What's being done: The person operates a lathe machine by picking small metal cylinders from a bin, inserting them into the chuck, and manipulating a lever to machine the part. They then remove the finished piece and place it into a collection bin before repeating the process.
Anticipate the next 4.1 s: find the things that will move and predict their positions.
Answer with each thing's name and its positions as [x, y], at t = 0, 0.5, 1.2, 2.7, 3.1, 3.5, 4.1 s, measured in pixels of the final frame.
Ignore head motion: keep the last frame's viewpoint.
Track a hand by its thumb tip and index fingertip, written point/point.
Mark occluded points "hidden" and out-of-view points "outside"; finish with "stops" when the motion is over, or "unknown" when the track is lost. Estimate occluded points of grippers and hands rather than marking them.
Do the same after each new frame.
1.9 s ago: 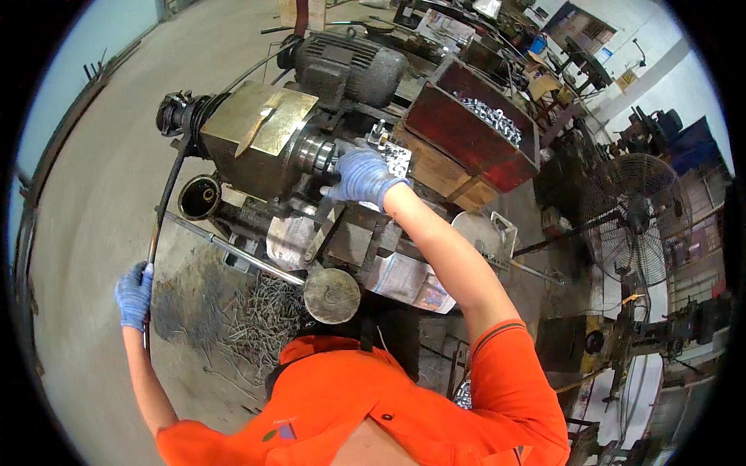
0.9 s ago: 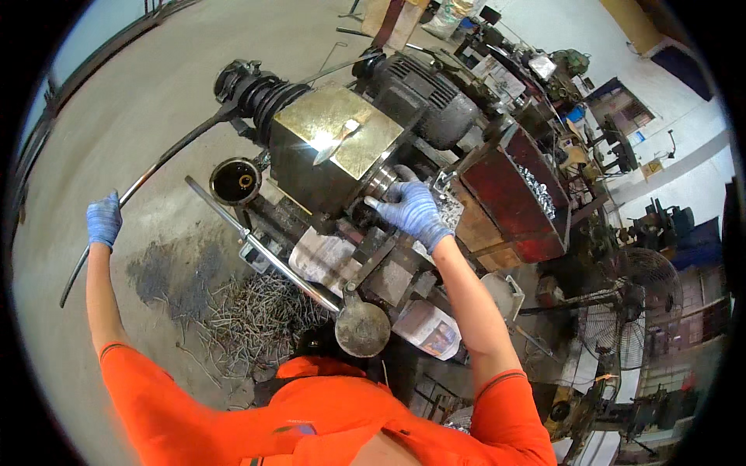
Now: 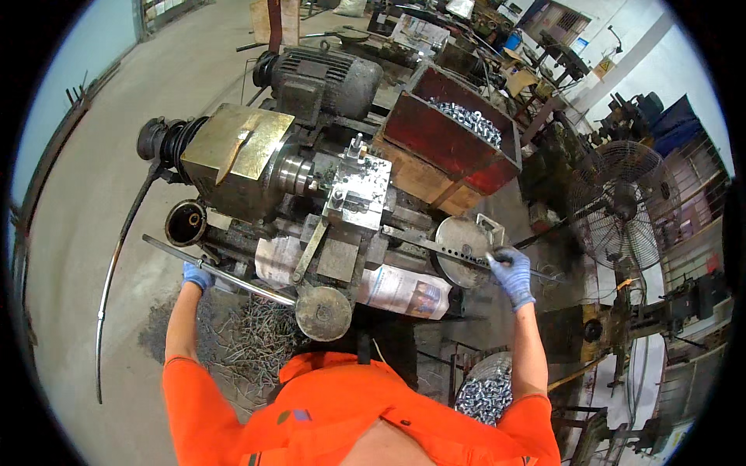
steel carriage feed lever: [536, 274] [516, 273] [505, 333] [500, 337] stops
left hand: [216, 275]/[211, 274] [179, 249]/[177, 244] [213, 235]/[205, 236] stops
right hand: [489, 258]/[497, 258] [516, 281]/[528, 273] [517, 386]/[524, 388] [511, 394]/[518, 395] stops

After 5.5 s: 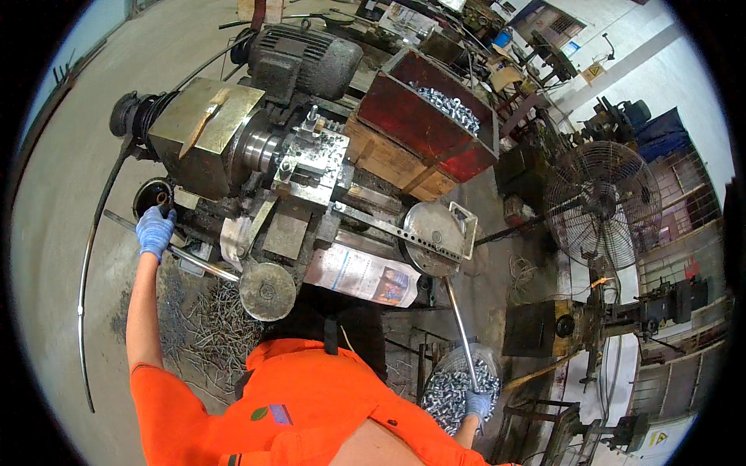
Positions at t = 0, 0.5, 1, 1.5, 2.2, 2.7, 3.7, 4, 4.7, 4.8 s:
long curved steel lever: [87, 256] [87, 256] [87, 256] [87, 256] [87, 256] [87, 256] [95, 264] [105, 286] [101, 290] [102, 271]
steel carriage feed lever: [463, 334] [463, 334] [466, 307] [490, 262] stops
small metal cylinder: hidden hidden hidden [275, 161] [275, 161] [275, 161] [289, 146] [294, 141] [356, 116] [376, 136]
left hand: [171, 212]/[162, 211] [171, 212]/[163, 212] [195, 202]/[190, 208] [210, 204]/[205, 203] [174, 259]/[166, 257] [193, 265]/[187, 264] [99, 279]/[100, 294] [118, 290]/[111, 298] stops
right hand: [468, 390]/[478, 397] [467, 390]/[476, 395] [467, 332]/[482, 332] [495, 273]/[503, 270] [462, 284]/[479, 280] [448, 307]/[456, 307] [258, 174]/[279, 159] [265, 165]/[283, 152] [336, 141]/[343, 131] [354, 156]/[360, 147]

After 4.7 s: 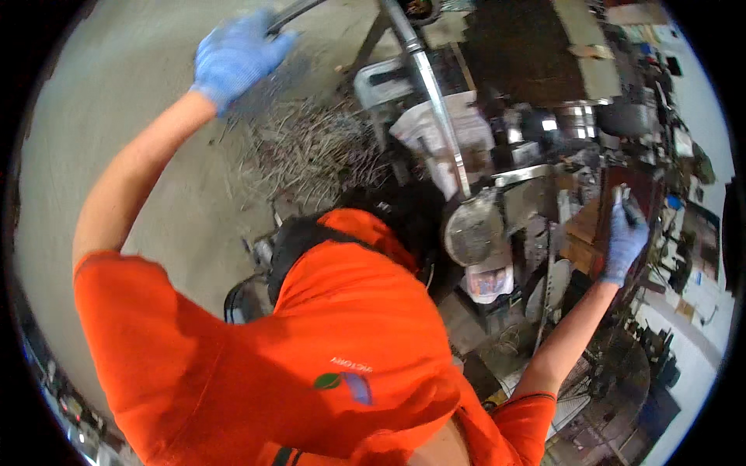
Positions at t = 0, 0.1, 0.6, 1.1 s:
long curved steel lever: [289, 15] outside outside outside
small metal cylinder: [624, 193] [616, 219] [629, 259] hidden
left hand: [293, 30]/[268, 29] [293, 31]/[266, 35] [318, 7]/[305, 7] [452, 5]/outside
right hand: [609, 196]/[615, 193] [604, 219]/[609, 217] [627, 255]/[628, 261] [555, 277]/[566, 272]

